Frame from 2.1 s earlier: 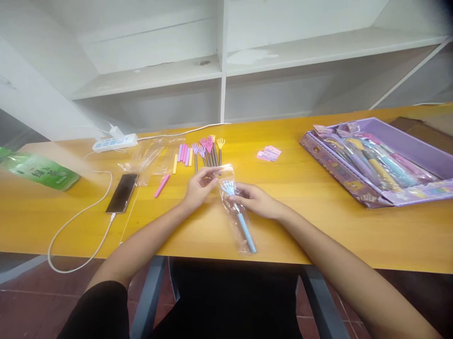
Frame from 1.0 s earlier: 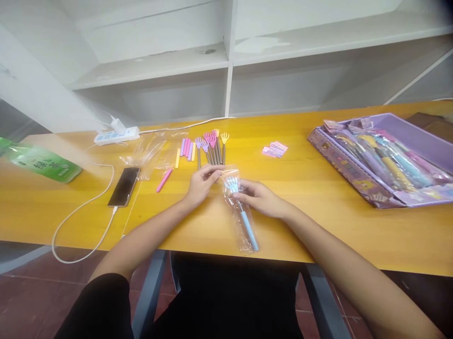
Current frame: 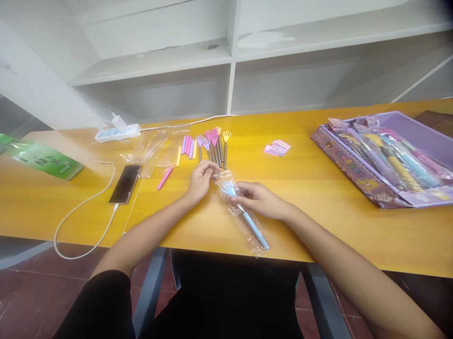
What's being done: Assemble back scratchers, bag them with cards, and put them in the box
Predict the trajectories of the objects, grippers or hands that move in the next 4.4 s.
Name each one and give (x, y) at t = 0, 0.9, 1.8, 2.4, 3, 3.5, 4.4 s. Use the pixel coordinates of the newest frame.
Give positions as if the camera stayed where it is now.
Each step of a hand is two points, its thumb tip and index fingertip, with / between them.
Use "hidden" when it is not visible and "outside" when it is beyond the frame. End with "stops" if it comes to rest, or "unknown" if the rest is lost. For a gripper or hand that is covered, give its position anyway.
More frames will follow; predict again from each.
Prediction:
blue back scratcher in clear bag: (243, 213) (246, 213) (241, 208) (237, 211) (232, 220) (230, 227) (230, 230)
pink label card: (273, 151) (273, 151) (273, 151) (275, 148) (278, 148) (265, 151) (242, 165)
left hand: (215, 166)/(219, 172) (219, 169)/(220, 168) (220, 169)/(221, 163) (223, 173)/(223, 157) (231, 184)/(232, 165) (224, 174)/(235, 174) (218, 166)/(237, 175)
right hand: (230, 199)/(234, 200) (231, 199)/(238, 202) (232, 190)/(241, 195) (273, 147)/(279, 144) (277, 144)/(283, 145) (265, 147)/(268, 148) (245, 167)/(244, 168)

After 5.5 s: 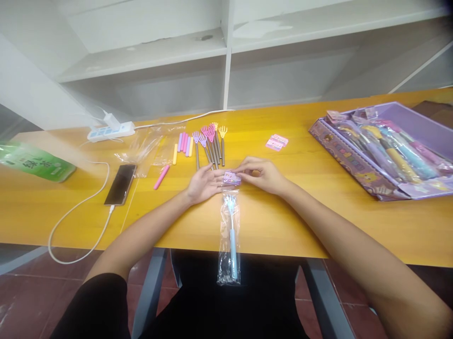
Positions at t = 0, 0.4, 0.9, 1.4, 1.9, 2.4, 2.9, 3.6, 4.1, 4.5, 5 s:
blue back scratcher in clear bag: (230, 232) (230, 231) (230, 231) (230, 229) (230, 229) (231, 230) (232, 225) (229, 223) (229, 221) (228, 225) (228, 226)
left hand: (214, 162)/(235, 173) (213, 163)/(234, 171) (212, 163)/(233, 170) (214, 165)/(234, 170) (214, 165)/(234, 169) (216, 163)/(235, 167) (233, 184)/(236, 171) (230, 177)/(234, 172) (231, 177)/(234, 172) (234, 181)/(237, 178) (233, 181)/(234, 178)
right hand: (237, 175)/(231, 173) (236, 177)/(230, 177) (235, 177)/(231, 178) (236, 179)/(229, 180) (238, 173)/(231, 173) (235, 173)/(234, 161) (238, 167)/(238, 160) (236, 177)/(233, 179) (241, 170)/(242, 179) (238, 174)/(226, 168) (239, 179)/(221, 170)

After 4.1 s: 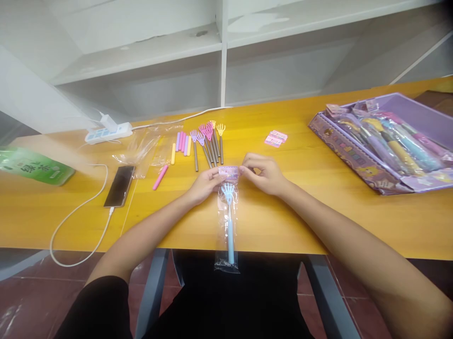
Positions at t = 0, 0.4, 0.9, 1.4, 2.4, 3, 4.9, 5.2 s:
blue back scratcher in clear bag: (229, 220) (228, 224) (228, 225) (229, 225) (229, 224) (229, 223) (394, 141) hidden
left hand: (229, 176)/(233, 170) (232, 180)/(236, 176) (231, 180)/(233, 176) (230, 181)/(234, 175) (231, 182)/(234, 175) (228, 175)/(223, 175) (223, 170)/(226, 173) (226, 176)/(225, 181)
right hand: (239, 168)/(241, 177) (237, 172)/(224, 166) (238, 177)/(219, 169) (237, 178)/(219, 174) (237, 179)/(222, 180) (244, 168)/(244, 175) (409, 120)/(409, 115) (312, 118)/(303, 118)

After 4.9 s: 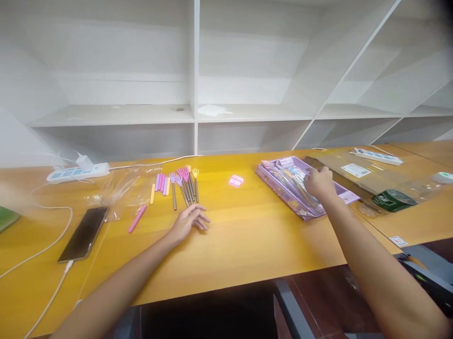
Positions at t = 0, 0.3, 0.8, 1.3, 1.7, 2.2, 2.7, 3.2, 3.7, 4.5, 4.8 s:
pink-claw telescopic back scratcher: (188, 186) (188, 186) (188, 186) (188, 186) (187, 187) (198, 190) (213, 206) (210, 204) (213, 197) (215, 200) (215, 203)
pink handle grip: (137, 218) (137, 218) (137, 218) (137, 218) (137, 218) (137, 218) (137, 218) (134, 216) (185, 210) stops
left hand: (201, 209)/(204, 211) (204, 214)/(203, 219) (192, 208)/(196, 199) (193, 210)/(192, 211) (188, 216)/(191, 207) (189, 212)/(193, 213) (201, 227)/(211, 226) (138, 216)/(134, 217) (192, 209)/(193, 209) stops
right hand: (304, 175)/(304, 171) (257, 171)/(252, 171) (233, 189)/(230, 189) (231, 190)/(228, 191) (229, 192)/(225, 194) (224, 196)/(220, 197) (217, 207)/(212, 206) (220, 201)/(214, 201) (224, 197)/(222, 199) (222, 199)/(227, 205) (222, 201)/(225, 206)

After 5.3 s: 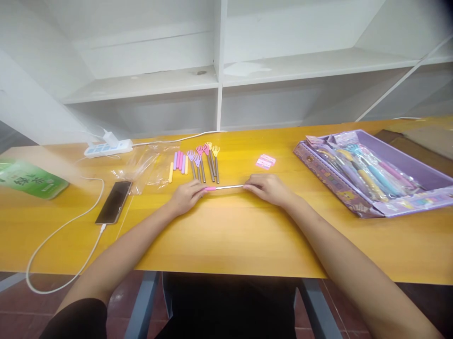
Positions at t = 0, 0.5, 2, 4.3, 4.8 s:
pink-claw telescopic back scratcher: (234, 187) (230, 192) (228, 199) (241, 202) (244, 219)
pink handle grip: (204, 190) (203, 195) (209, 199) hidden (81, 218)
left hand: (205, 192)/(211, 188) (207, 197)/(213, 193) (214, 201)/(217, 198) (129, 207)/(131, 210) (122, 213)/(128, 213)
right hand: (244, 186)/(244, 189) (236, 193)/(235, 194) (232, 200)/(232, 204) (356, 202)/(352, 207) (385, 216)/(355, 217)

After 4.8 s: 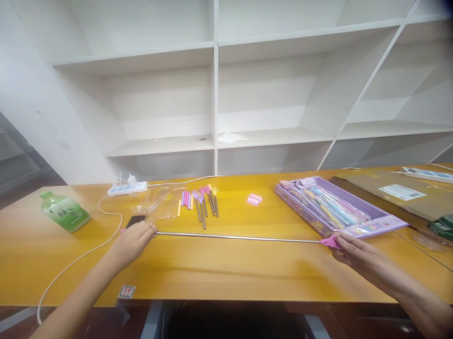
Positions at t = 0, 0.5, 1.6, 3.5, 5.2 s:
pink-claw telescopic back scratcher: (241, 238) (240, 237) (225, 241) (249, 251) (261, 265)
pink handle grip: (133, 231) (134, 226) (197, 241) hidden hidden
left hand: (153, 232)/(156, 233) (150, 228)/(160, 227) (228, 244)/(222, 246) (207, 257)/(207, 256) (174, 257)/(167, 259)
right hand: (335, 235)/(324, 241) (332, 244)/(331, 243) (236, 233)/(242, 238) (293, 231)/(293, 245) unknown

